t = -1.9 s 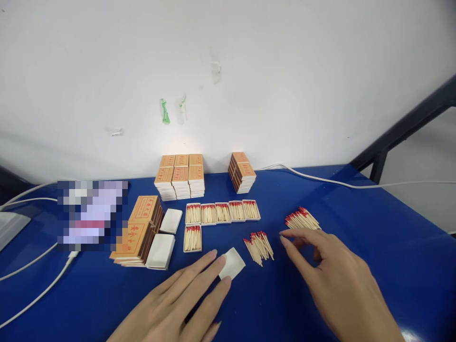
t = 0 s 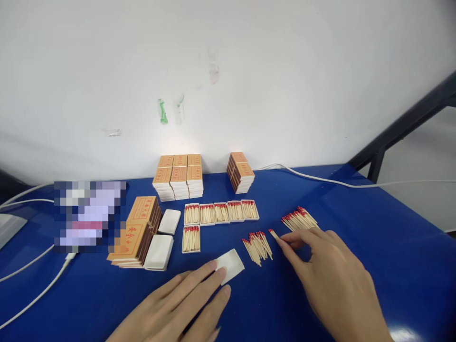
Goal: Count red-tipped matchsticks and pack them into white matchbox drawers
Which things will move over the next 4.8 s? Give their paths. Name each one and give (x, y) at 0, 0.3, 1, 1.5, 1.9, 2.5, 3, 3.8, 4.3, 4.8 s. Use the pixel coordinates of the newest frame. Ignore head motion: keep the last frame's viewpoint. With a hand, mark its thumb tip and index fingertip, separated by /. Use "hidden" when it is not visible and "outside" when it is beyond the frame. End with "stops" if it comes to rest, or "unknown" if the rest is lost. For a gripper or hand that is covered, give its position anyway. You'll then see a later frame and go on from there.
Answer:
red-tipped matchstick: (276, 237) (267, 246) hidden hidden hidden hidden hidden hidden hidden hidden
red-tipped matchstick: hidden hidden (290, 226) (282, 232) (268, 243) hidden hidden hidden hidden hidden
red-tipped matchstick: hidden hidden hidden hidden hidden hidden (290, 226) (267, 244) (265, 245) hidden
right hand: (281, 232)/(282, 246) (273, 240)/(272, 252) (296, 225)/(294, 230) (288, 229)/(288, 242) (274, 240)/(274, 253) (299, 221)/(297, 229) (299, 223)/(299, 237) (269, 243)/(271, 253) (265, 240)/(269, 252) (293, 226)/(294, 232)

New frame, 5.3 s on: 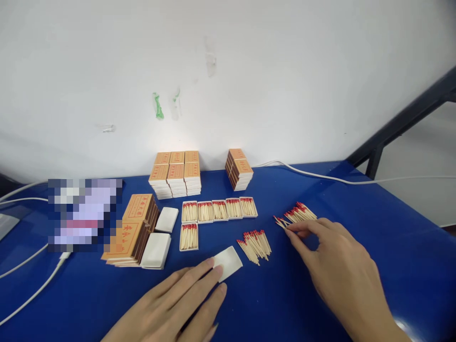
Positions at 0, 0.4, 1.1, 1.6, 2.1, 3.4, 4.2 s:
red-tipped matchstick: (281, 225) (279, 225) (265, 242) hidden hidden hidden hidden
red-tipped matchstick: hidden (285, 222) (285, 222) (286, 223) (269, 236) hidden hidden
left hand: (213, 313)/(226, 289) (210, 313)/(225, 289) (210, 313)/(225, 290) (206, 314)/(225, 291) (207, 312)/(225, 288) (208, 311)/(225, 289) (215, 275)/(233, 256)
right hand: (292, 226)/(290, 236) (288, 223)/(289, 236) (275, 241)/(274, 249) (291, 220)/(291, 225) (278, 232)/(278, 245) (255, 248)/(256, 237) (249, 239)/(241, 246)

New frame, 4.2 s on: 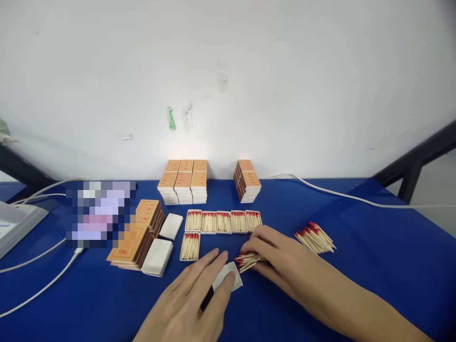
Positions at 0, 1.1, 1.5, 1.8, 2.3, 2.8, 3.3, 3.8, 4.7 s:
white matchbox drawer: (227, 279) (224, 282) (220, 282) (217, 284) (218, 280) (220, 281) (221, 281) (223, 283) (220, 280)
bunch of red-tipped matchsticks: (250, 260) (266, 250) (228, 275) (222, 279) (218, 280) (223, 279) (224, 282) (225, 283) (223, 280)
left hand: (213, 291)/(234, 273) (212, 292)/(221, 266) (214, 291)/(216, 264) (211, 288)/(215, 265) (209, 289)/(216, 270) (214, 293)/(215, 267) (212, 291)/(217, 268) (215, 295)/(222, 286) (201, 297)/(206, 287)
right hand: (252, 256)/(243, 262) (262, 251)/(259, 254) (232, 276)/(226, 293) (232, 283)/(224, 295) (214, 329)/(223, 301) (225, 286)/(229, 284) (225, 280)/(228, 284) (226, 279)/(231, 286) (230, 300)/(230, 311)

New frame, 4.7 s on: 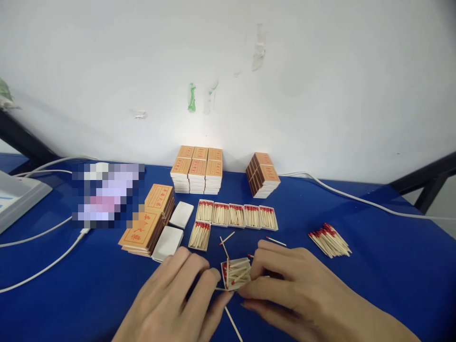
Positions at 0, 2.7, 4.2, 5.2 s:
white matchbox drawer: (237, 274) (235, 269) (240, 284) (240, 283)
bunch of red-tipped matchsticks: (237, 274) (235, 269) (239, 286) (239, 284)
right hand: (247, 295)/(246, 306) (245, 272)/(239, 276) (245, 279)/(253, 285) (246, 299)/(238, 272)

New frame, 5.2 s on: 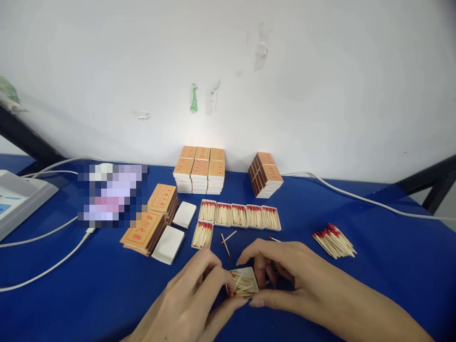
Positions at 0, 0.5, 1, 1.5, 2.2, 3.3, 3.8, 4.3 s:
white matchbox drawer: (242, 283) (240, 287) (235, 293) (232, 286) (231, 294) stops
bunch of red-tipped matchsticks: (242, 284) (239, 288) (234, 294) (231, 288) (230, 295) stops
red-tipped matchstick: (226, 245) (226, 245) (226, 245) (226, 245) (226, 245) (240, 238) (249, 254) hidden
red-tipped matchstick: (229, 237) (229, 237) (229, 237) (229, 237) (229, 237) (229, 237) (229, 237) (237, 262)
left hand: (231, 290)/(235, 293) (226, 304)/(228, 265) (220, 294)/(230, 284) (220, 294)/(227, 277) (229, 299)/(233, 285) (230, 299)/(236, 281) (236, 306)/(235, 273) (238, 301)/(223, 290)
right hand: (249, 299)/(240, 272) (247, 302)/(243, 278) (241, 300)/(243, 287) (241, 300)/(237, 275) (229, 249)/(233, 236) (244, 249)/(240, 242) (244, 252)/(246, 256) (241, 257)/(242, 263)

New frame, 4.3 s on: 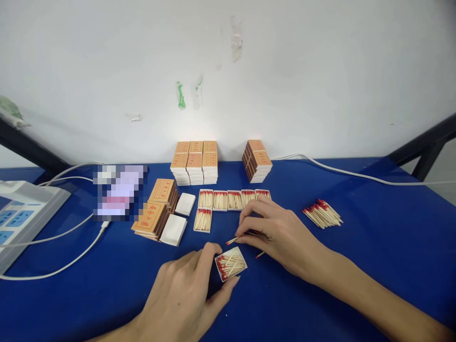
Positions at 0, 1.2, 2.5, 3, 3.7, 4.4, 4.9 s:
red-tipped matchstick: (234, 239) (229, 251) hidden hidden hidden hidden hidden
left hand: (234, 267)/(222, 262) (233, 268)/(220, 255) (238, 272)/(230, 255) (236, 270)/(228, 256) (235, 271)/(230, 258) (236, 274)/(232, 263) (237, 272)/(233, 261)
right hand: (237, 235)/(239, 240) (232, 248)/(233, 252) (235, 256)/(236, 253) (240, 252)/(239, 264) (237, 258)/(236, 272) (233, 260)/(235, 273) (233, 260)/(237, 275)

